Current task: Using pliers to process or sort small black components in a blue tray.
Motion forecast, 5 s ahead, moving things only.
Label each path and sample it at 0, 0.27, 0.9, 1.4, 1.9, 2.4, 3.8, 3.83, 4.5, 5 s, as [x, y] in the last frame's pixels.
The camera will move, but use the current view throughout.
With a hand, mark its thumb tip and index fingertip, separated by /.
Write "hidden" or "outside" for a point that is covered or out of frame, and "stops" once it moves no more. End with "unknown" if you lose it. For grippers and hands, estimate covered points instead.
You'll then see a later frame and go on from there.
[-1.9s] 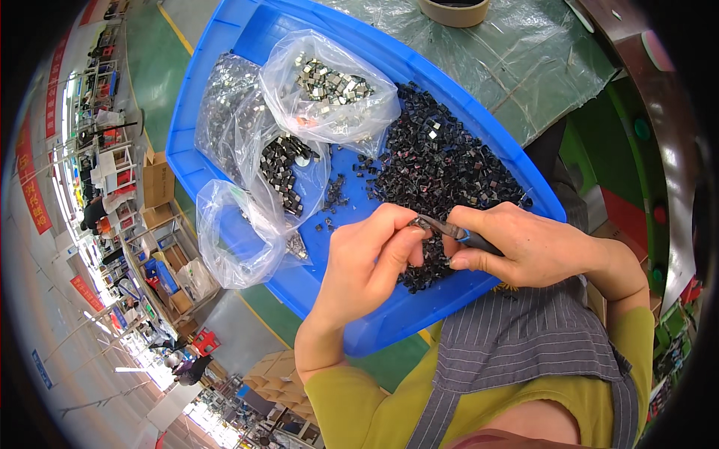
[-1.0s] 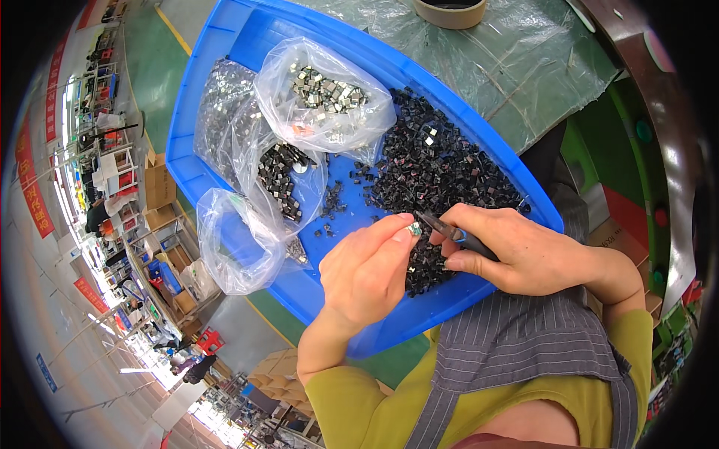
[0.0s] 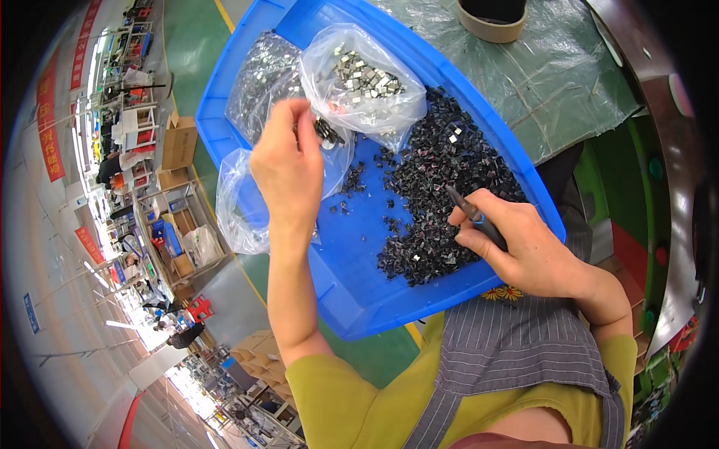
small black and metal component: hidden hidden hidden [401, 191] [431, 199] [444, 207] [440, 213] stops
left hand: [313, 112]/[305, 99] [325, 129]/[316, 126] [384, 176]/[382, 155] [394, 197]/[408, 180] [423, 212]/[421, 181] [443, 217]/[437, 180] [424, 205]/[456, 189] [423, 203]/[455, 189] [434, 225]/[445, 183] [434, 226]/[446, 186]
right hand: [462, 240]/[464, 215] [465, 241]/[464, 222] [465, 239]/[461, 217] [463, 240]/[460, 217] [461, 241]/[455, 207] [467, 237]/[454, 198] [457, 246]/[449, 204] [458, 246]/[451, 205] stops

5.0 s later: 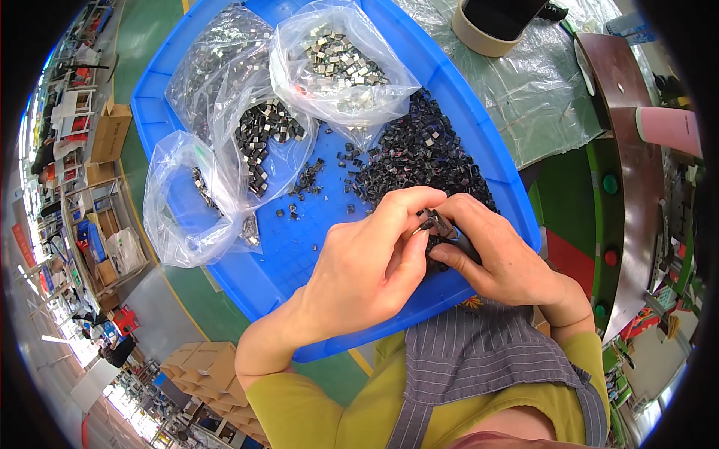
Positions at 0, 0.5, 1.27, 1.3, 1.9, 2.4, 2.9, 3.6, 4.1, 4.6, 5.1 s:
black-handled cutting pliers: [452, 231] [458, 237] [436, 245] [437, 245] [435, 242] [432, 244] [434, 240] [436, 238] [437, 242] [434, 234] [430, 235]
small black and metal component: [426, 223] [433, 231] [406, 226] [405, 226] [402, 221] [406, 222] [405, 219] [413, 228] [418, 234] [388, 219] [390, 227]
left hand: [417, 234]/[436, 191] [426, 241]/[447, 206] [393, 229]/[390, 208] [391, 230]/[390, 209] [390, 222]/[382, 205] [393, 224]/[387, 209] [397, 220]/[391, 205] [394, 223]/[394, 191] [403, 235]/[425, 205] [381, 231]/[386, 190] [391, 239]/[390, 201]
right hand: [438, 254]/[433, 217] [440, 255]/[441, 231] [429, 269]/[428, 246] [429, 269]/[429, 246] [428, 266]/[430, 242] [423, 273]/[427, 245] [425, 268]/[437, 247] [426, 261]/[428, 237] [426, 264]/[426, 245] [440, 242]/[435, 204] [445, 238]/[434, 201]

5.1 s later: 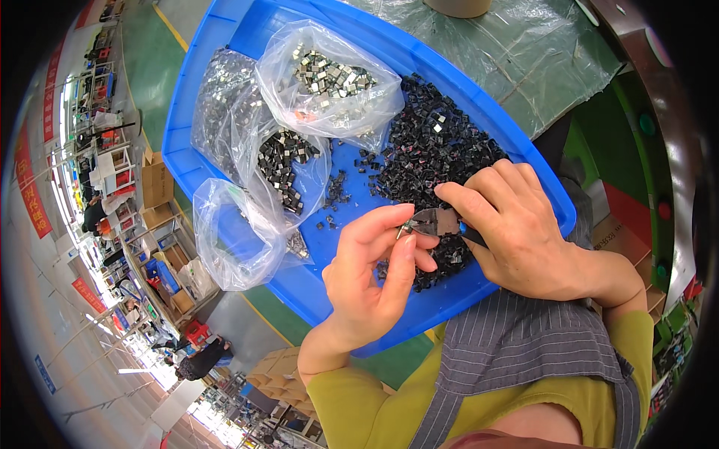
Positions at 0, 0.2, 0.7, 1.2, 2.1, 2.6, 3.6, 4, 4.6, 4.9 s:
black-handled cutting pliers: [455, 224] [454, 225] [451, 228] [450, 228] [450, 228] [448, 227] [447, 225] [444, 228] [448, 240] [444, 227]
left hand: [410, 239]/[400, 203] [410, 240]/[400, 205] [411, 245]/[400, 213] [409, 246]/[398, 213] [410, 243]/[402, 212] [409, 240]/[403, 209] [406, 236]/[399, 206] [406, 242]/[399, 210] [388, 234]/[392, 204] [391, 234]/[394, 202]
right hand: [475, 224]/[449, 191] [473, 222]/[451, 193] [469, 224]/[463, 211] [467, 223]/[452, 196] [465, 227]/[451, 195] [465, 224]/[464, 212] [465, 221]/[457, 199] [469, 229]/[458, 215] [446, 266]/[454, 241] [446, 245]/[445, 220]

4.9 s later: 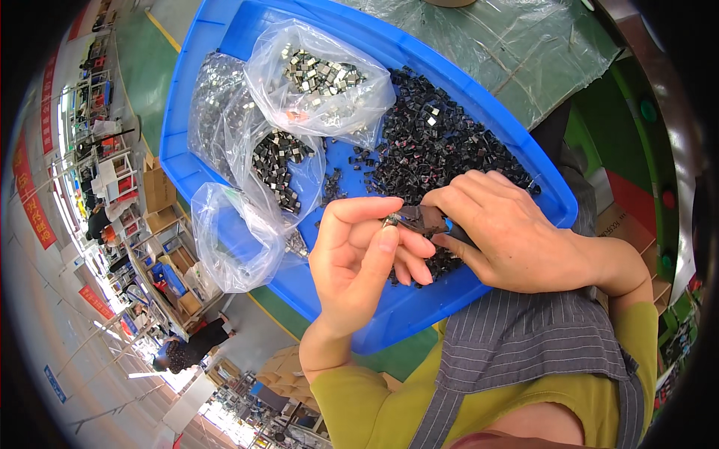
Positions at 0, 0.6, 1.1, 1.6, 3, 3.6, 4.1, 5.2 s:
black-handled cutting pliers: [442, 222] [443, 221] [447, 236] [443, 223] stops
left hand: [385, 232]/[387, 199] [385, 236]/[385, 200] [372, 229]/[389, 199] [381, 234]/[384, 200] [384, 240]/[383, 204] [381, 234]/[388, 197] [394, 236]/[391, 200] [398, 244]/[389, 208]
right hand: [444, 241]/[441, 216] [461, 229]/[440, 193] [448, 258]/[443, 234] [450, 236]/[434, 199] [459, 226]/[439, 195] [448, 240]/[432, 205] [464, 227]/[435, 181] [457, 219]/[443, 189]

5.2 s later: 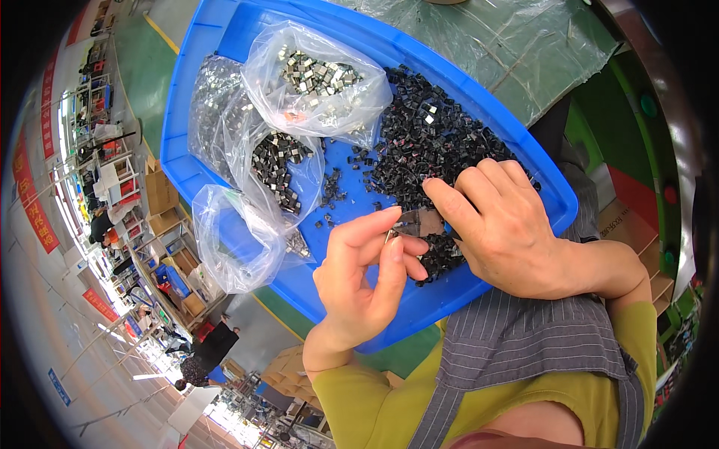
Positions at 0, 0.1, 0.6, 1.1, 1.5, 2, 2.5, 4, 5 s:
black-handled cutting pliers: [438, 223] [439, 224] [438, 223] [445, 219] [444, 225] [443, 226] [440, 230] [446, 235] [451, 247]
left hand: [397, 243]/[387, 208] [399, 241]/[389, 207] [393, 241]/[387, 204] [381, 235]/[383, 201] [372, 237]/[382, 206] [374, 239]/[385, 208] [385, 240]/[387, 207] [370, 238]/[377, 203] [394, 245]/[390, 178]
right hand: [456, 217]/[441, 187] [457, 220]/[443, 189] [457, 230]/[430, 188] [458, 218]/[437, 185] [469, 222]/[430, 184] [471, 224]/[433, 185] [458, 223]/[441, 197] [437, 258]/[433, 236] [448, 280]/[436, 257]

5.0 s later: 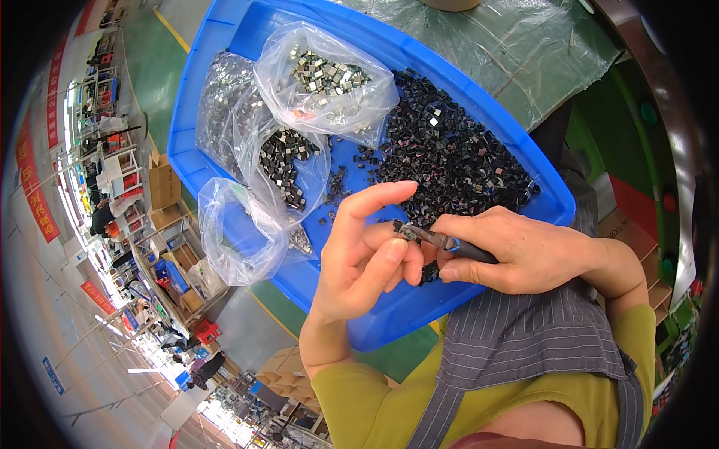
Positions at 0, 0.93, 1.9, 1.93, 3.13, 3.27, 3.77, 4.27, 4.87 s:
black-handled cutting pliers: [452, 244] [467, 200] [493, 220] [496, 222] [451, 246] [451, 246] [451, 246] [451, 246] [449, 230]
small black and metal component: [400, 231] [390, 248] [412, 216] [413, 216] hidden hidden hidden hidden hidden
left hand: [397, 239]/[395, 175] [386, 232]/[391, 210] [408, 224]/[400, 216] [407, 224]/[400, 216] [574, 314]/[617, 306] [599, 301]/[623, 285] unknown
right hand: [448, 275]/[436, 253] [452, 230]/[451, 213] [465, 234]/[449, 199] [469, 233]/[452, 195] [514, 224]/[502, 207] [592, 206]/[592, 189] [469, 411]/[446, 399] [488, 397]/[478, 404] [484, 238]/[457, 202]

